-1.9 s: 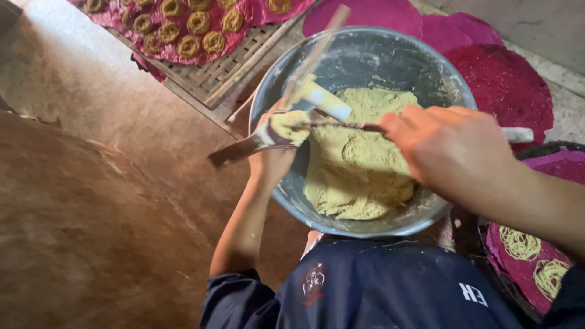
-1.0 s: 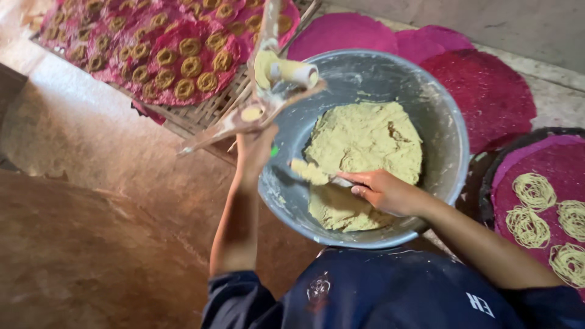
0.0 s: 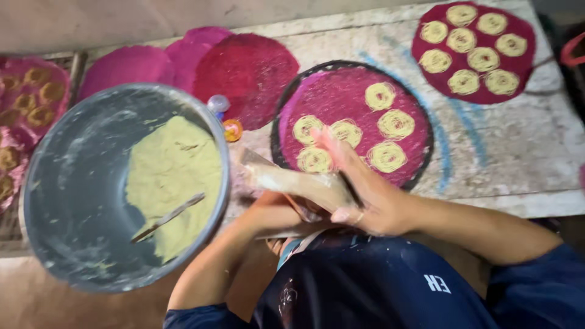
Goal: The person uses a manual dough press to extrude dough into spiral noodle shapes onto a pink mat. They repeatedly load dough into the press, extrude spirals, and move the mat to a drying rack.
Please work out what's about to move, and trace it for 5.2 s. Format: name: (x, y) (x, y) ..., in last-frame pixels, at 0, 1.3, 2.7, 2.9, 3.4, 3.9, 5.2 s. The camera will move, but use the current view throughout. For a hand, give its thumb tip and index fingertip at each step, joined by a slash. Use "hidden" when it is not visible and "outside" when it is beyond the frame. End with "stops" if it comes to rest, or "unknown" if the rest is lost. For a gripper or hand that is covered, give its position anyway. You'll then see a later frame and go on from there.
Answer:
wooden dough press: (306, 190) (371, 124) (446, 106) (387, 119) (443, 107) (478, 81) (338, 117)
round black woven tray: (353, 135) (342, 148) (352, 138) (347, 136) (352, 149) (373, 126) (363, 118)
dark pink mat with noodle spirals: (355, 135) (342, 150) (351, 142) (348, 139) (351, 152) (370, 128) (362, 119)
left hand: (322, 220)/(331, 198) (283, 187)/(253, 179) (272, 146)/(269, 133) (279, 124)/(269, 110) (273, 152)/(274, 145) (294, 121)/(293, 115) (271, 85)/(285, 90)
right hand: (341, 220)/(326, 151) (402, 150)/(377, 144) (473, 134)/(440, 132) (432, 134)/(401, 144) (468, 132)/(439, 128) (498, 104)/(467, 105) (367, 123)/(379, 145)

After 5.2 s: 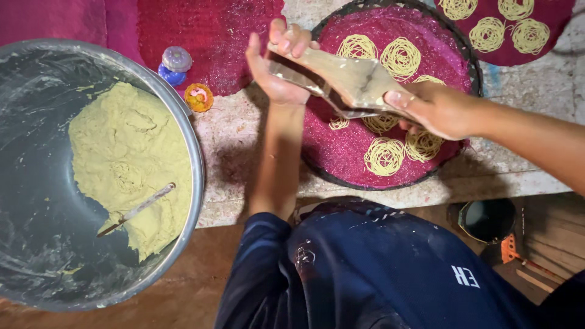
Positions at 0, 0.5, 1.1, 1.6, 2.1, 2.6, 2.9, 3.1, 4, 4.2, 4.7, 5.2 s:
wooden dough press: (352, 87) (355, 84) (372, 65) (398, 61) (369, 116) (352, 120) (349, 109) (362, 118) (376, 97) (379, 88) (446, 95) (236, 147)
left hand: (251, 37)/(274, 47) (245, 29)/(273, 37) (305, 38)/(334, 58) (323, 129)/(309, 98) (270, 71)/(300, 80) (259, 78)/(282, 87) (258, 67)/(282, 78) (268, 78)/(290, 89) (311, 75)/(351, 90) (316, 83)/(333, 94) (334, 143)/(336, 117) (286, 154)/(266, 136)
right hand: (391, 95)/(399, 119) (390, 91)/(403, 127) (412, 78)/(405, 98) (442, 87)/(428, 103) (406, 122)/(415, 155) (387, 127)/(395, 149) (393, 118)/(396, 139) (401, 123)/(408, 144) (420, 113)/(418, 125) (422, 108)/(416, 119) (491, 144)/(445, 131) (437, 140)/(433, 121)

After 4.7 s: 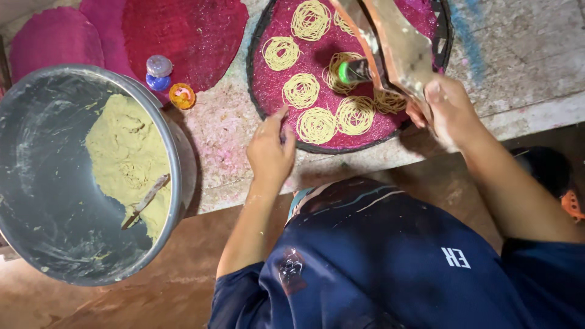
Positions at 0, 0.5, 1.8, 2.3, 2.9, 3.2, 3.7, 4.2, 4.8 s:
wooden dough press: (395, 53) (211, 144) (259, 163) (243, 160) stops
round black woven tray: (350, 62) (350, 62) (350, 62) (345, 67) (361, 72) (363, 78) (357, 72) (357, 72) (344, 65)
dark pink mat with noodle spirals: (347, 66) (347, 66) (347, 66) (342, 72) (354, 77) (355, 82) (494, 27) (527, 37) (508, 41)
bright pink round mat: hidden hidden hidden hidden hidden hidden (370, 74) (370, 74) (349, 69)
left hand: (291, 124)/(285, 99) (247, 141)/(228, 129) (251, 170)/(236, 157) (269, 100)/(257, 86) (274, 87)/(262, 81) (274, 81)/(265, 82) outside outside (282, 131)/(270, 131)
right hand: (436, 89)/(402, 90) (383, 98)/(375, 81) (434, 58)/(443, 49) (428, 49)/(441, 38) (452, 49)/(459, 43) (458, 48)/(464, 40) outside outside (430, 83)/(419, 83)

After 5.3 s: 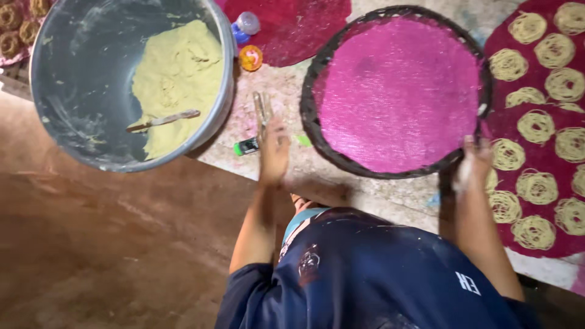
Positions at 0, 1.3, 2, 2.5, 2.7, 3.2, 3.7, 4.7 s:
wooden dough press: (261, 128) (246, 224) (84, 112) (43, 126) (48, 129) (38, 119) (78, 115) (103, 109)
metal dough knife: (165, 121) (165, 121) (162, 112) (160, 105) (165, 95) (173, 117) (152, 48) (139, 88)
round black woven tray: (396, 91) (365, 83) stops
bright pink round mat: (399, 95) (368, 85) stops
left hand: (286, 139)/(280, 120) (247, 202)/(256, 197) (91, 147)/(98, 129) (56, 121)/(22, 116) (63, 123)/(24, 117) (56, 119)/(27, 113) (83, 113)/(47, 87) (117, 109)/(81, 82)
right hand: (466, 135)/(475, 124) (270, 212)/(281, 191) (51, 13)/outside (144, 114)/(135, 99) (153, 101)/(161, 94) (158, 122)/(163, 118) (111, 42)/(101, 40) (86, 101)/(84, 95)

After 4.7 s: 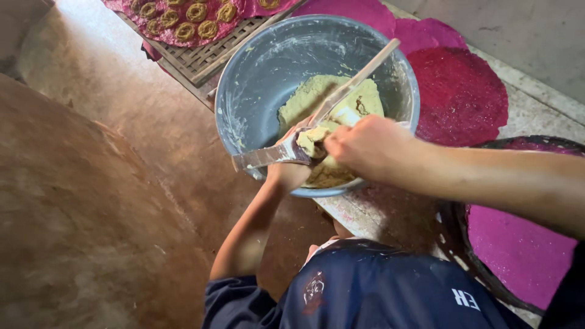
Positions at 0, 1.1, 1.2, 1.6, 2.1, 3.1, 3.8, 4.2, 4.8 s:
wooden dough press: (306, 139) (274, 102) (265, 105) (267, 96) (309, 92) (538, 238) (538, 249) (528, 235) (531, 228)
metal dough knife: (343, 137) (313, 109) (309, 132) (315, 121) (316, 132) (318, 153) stops
left hand: (323, 147)/(313, 115) (284, 118)/(266, 90) (284, 115)/(257, 82) (280, 109)/(260, 74) (311, 135)/(316, 142) (525, 267)/(543, 233) (488, 183)/(497, 172) (479, 163)/(487, 164) (484, 145)/(494, 150)
right hand: (348, 144)/(345, 138) (342, 131)/(316, 102) (330, 150)/(310, 124) (334, 135)/(318, 109) (381, 89)/(381, 34) outside/(556, 256) (582, 294)/(537, 312) (564, 275)/(537, 305) (566, 268)/(544, 300)

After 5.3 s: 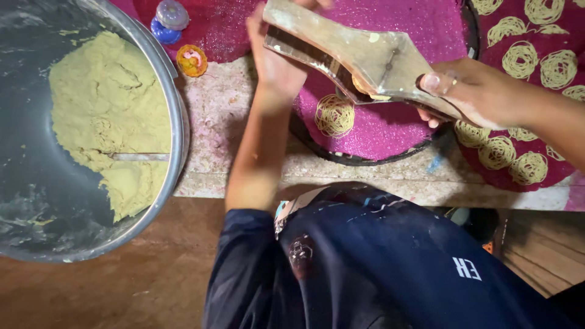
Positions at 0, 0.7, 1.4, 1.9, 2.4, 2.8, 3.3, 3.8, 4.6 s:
wooden dough press: (375, 66) (454, 53) outside (516, 104) (409, 115) (489, 92) (431, 85) (353, 70) (353, 51)
round black woven tray: (379, 69) (379, 69) (385, 69) (369, 60) (369, 60) (369, 60) (366, 63) (364, 78) (364, 78)
bright pink round mat: (382, 68) (382, 68) (390, 71) (373, 58) (373, 58) (373, 58) (370, 64) (368, 76) (368, 76)
left hand: (273, 7)/(305, 6) (335, 96)/(344, 85) (328, 93)/(325, 91) (410, 130)/(429, 78) (370, 135)/(378, 93) (306, 107)/(315, 80) (284, 91)/(253, 60) outside outside
right hand: (426, 79)/(416, 107) (529, 84)/(427, 89) outside/(516, 144) (542, 190)/(445, 151) (467, 200)/(437, 148) (464, 170)/(454, 119) (458, 145)/(410, 123) (394, 85)/(388, 124) (383, 67)/(396, 99)

